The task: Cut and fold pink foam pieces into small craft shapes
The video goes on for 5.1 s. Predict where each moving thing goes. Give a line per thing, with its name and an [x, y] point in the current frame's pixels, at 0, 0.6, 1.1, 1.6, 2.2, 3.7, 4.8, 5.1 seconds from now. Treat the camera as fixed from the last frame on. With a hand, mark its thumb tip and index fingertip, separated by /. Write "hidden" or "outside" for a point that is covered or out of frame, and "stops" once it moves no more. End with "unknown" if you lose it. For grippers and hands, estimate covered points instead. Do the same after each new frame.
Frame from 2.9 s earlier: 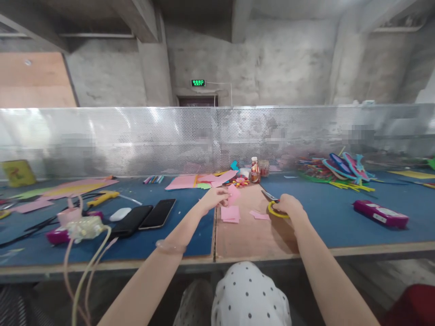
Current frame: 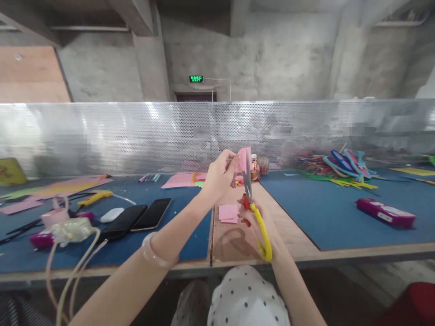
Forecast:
small pink foam piece: [243, 160] [248, 164] [248, 164] [249, 165] stops
left hand: [238, 158]/[237, 163] [242, 162]/[242, 169] [243, 162]/[242, 170] [243, 162]/[242, 171] [243, 163]/[241, 171] [242, 166]/[240, 173] [245, 165]/[241, 174] [246, 166]/[242, 175]
right hand: [242, 208]/[238, 202] [242, 211]/[238, 204] [242, 213]/[238, 206] [242, 213]/[240, 208] [242, 214]/[239, 210] [245, 211]/[245, 219] [244, 211]/[246, 221] [243, 213]/[247, 221]

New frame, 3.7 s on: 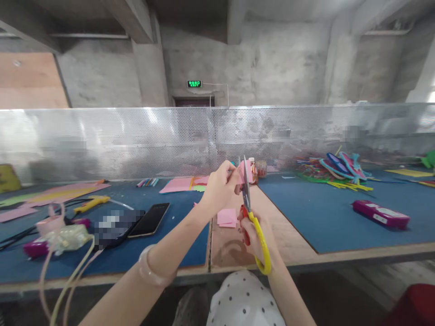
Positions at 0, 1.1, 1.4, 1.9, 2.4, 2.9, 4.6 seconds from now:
left hand: [240, 171]/[238, 178] [242, 170]/[238, 179] [243, 170]/[240, 180] [244, 170]/[242, 179] [246, 170]/[244, 178] [250, 169]/[248, 176] [240, 176]/[232, 157]

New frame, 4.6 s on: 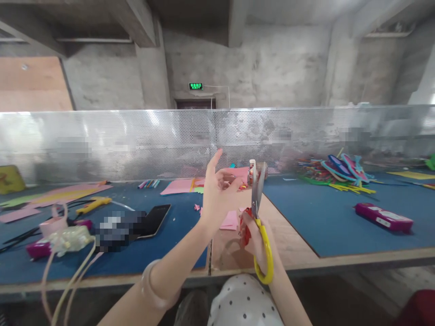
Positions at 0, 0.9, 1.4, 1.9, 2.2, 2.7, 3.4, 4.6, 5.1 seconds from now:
scissors with red and yellow handles: hidden [267, 215] [247, 235] [267, 221] [255, 222] [251, 226] [271, 202] [266, 210] [256, 217]
small pink foam piece: [238, 176] [238, 214] [243, 211] [234, 181] [234, 177] [231, 173] [237, 187] [236, 186] [234, 180]
left hand: [240, 179]/[233, 159] [229, 211]/[242, 204] [245, 206]/[247, 218] [242, 188]/[239, 189] [243, 184]/[243, 183] [242, 183]/[247, 180] [245, 196]/[239, 188] [241, 195]/[239, 181] [239, 188]/[236, 173]

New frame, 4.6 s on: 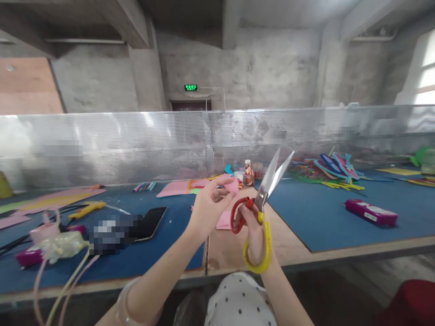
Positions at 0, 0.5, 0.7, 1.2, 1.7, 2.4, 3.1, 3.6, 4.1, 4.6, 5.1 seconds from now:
scissors with red and yellow handles: [259, 208] [250, 216] [244, 218] [243, 224] [243, 226] stops
small pink foam piece: [230, 187] [228, 180] [226, 178] [231, 176] [232, 178] stops
left hand: [235, 194]/[233, 182] [232, 188]/[230, 174] [229, 184]/[228, 172] [233, 184]/[233, 170] [233, 185]/[235, 173] [232, 187]/[234, 175] [234, 187]/[236, 175] [235, 187]/[236, 175] [235, 187]/[234, 174] stops
right hand: [242, 203]/[241, 215] [229, 221]/[236, 210] [226, 226]/[231, 217] [230, 219]/[232, 232] [229, 218]/[232, 233] [231, 219]/[233, 236] [232, 219]/[233, 235] [233, 219]/[234, 236] [233, 221]/[233, 237] [234, 219]/[235, 239] [234, 220]/[237, 240]

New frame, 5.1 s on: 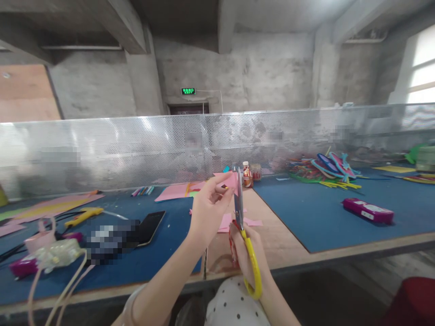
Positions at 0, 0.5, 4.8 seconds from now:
scissors with red and yellow handles: [242, 230] [242, 229] [273, 207]
small pink foam piece: [229, 181] [227, 181] [210, 198]
left hand: [232, 189]/[230, 173] [232, 189]/[229, 173] [210, 194]/[209, 190]
right hand: [232, 221]/[235, 242] [231, 222]/[235, 243] [222, 197]/[220, 201]

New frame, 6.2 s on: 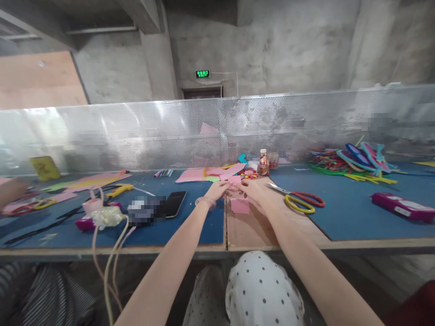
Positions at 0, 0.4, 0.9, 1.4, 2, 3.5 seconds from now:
right hand: [239, 185]/[240, 190] [238, 183]/[237, 186] [240, 183]/[236, 181] unknown

